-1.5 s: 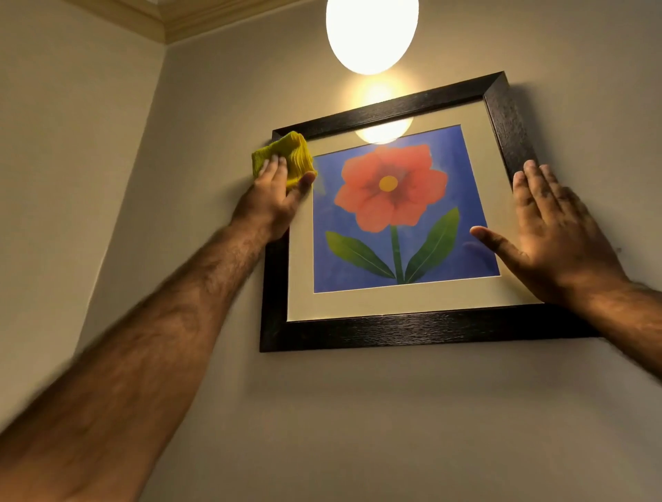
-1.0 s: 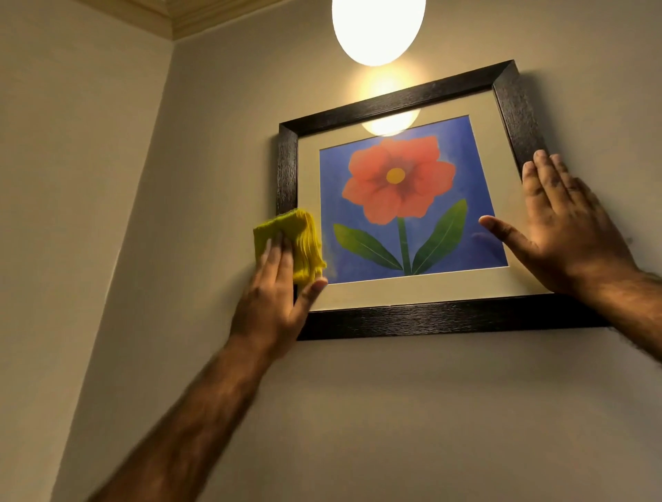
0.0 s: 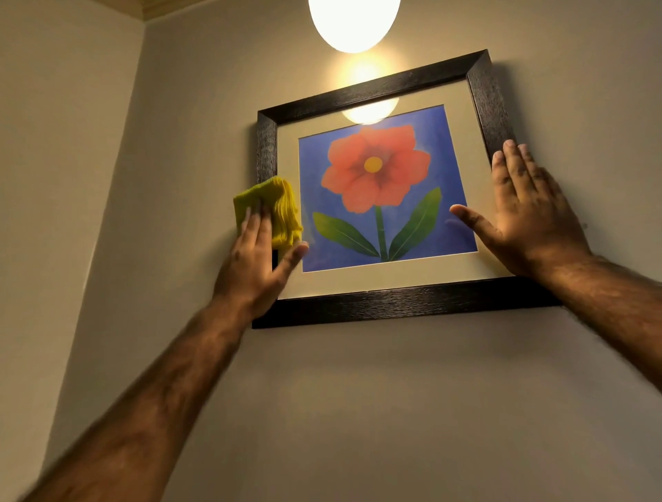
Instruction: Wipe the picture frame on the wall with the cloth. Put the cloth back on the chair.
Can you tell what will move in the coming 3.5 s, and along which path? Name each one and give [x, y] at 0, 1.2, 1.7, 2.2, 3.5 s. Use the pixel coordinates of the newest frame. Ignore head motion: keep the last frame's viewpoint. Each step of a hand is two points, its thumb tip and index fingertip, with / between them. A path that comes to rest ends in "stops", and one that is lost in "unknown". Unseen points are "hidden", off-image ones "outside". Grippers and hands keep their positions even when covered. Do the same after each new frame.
folded yellow cloth: [269, 212] [269, 250] [213, 290] outside hidden
left hand: [299, 245]/[263, 211] [254, 239]/[245, 233] [180, 281]/[177, 274] outside unknown
right hand: [460, 206]/[507, 150] [458, 206]/[506, 152] [348, 261]/[359, 220] outside/[44, 493] unknown

